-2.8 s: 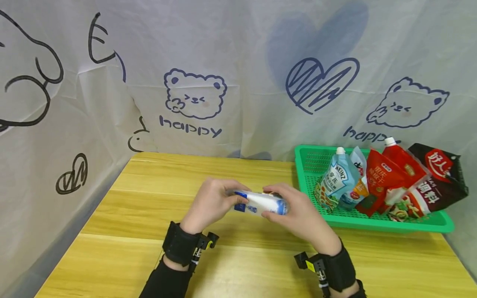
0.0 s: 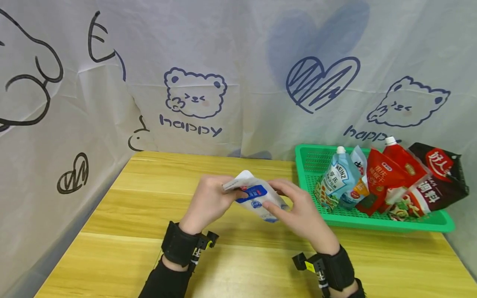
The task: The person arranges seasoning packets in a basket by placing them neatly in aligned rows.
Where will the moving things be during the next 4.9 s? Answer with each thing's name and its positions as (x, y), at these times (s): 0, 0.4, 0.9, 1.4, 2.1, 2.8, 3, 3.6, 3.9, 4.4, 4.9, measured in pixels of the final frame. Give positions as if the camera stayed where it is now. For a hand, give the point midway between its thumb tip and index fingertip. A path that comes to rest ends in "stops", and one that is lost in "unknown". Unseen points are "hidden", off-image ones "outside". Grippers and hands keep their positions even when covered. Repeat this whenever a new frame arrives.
white and blue salt pouch: (255, 195) (257, 201) (258, 199) (256, 193) (258, 188) (256, 189) (256, 192) (256, 199) (258, 198) (269, 191) (302, 177)
left hand: (246, 189) (247, 192) (247, 186) (244, 178) (252, 183) (249, 185) (247, 189) (250, 196) (252, 195) (252, 178) (249, 165)
right hand: (260, 191) (257, 197) (260, 195) (261, 189) (264, 184) (269, 183) (270, 183) (263, 195) (266, 191) (281, 183) (318, 172)

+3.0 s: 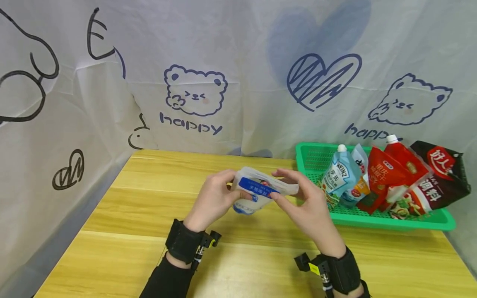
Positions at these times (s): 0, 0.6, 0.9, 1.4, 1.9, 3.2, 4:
white and blue salt pouch: (256, 190) (257, 197) (259, 196) (269, 190) (303, 175) (330, 178) (321, 176)
left hand: (248, 187) (250, 194) (252, 194) (253, 176) (250, 164) (301, 193) (301, 192)
right hand: (270, 181) (264, 194) (267, 190) (281, 182) (319, 170) (335, 178) (323, 175)

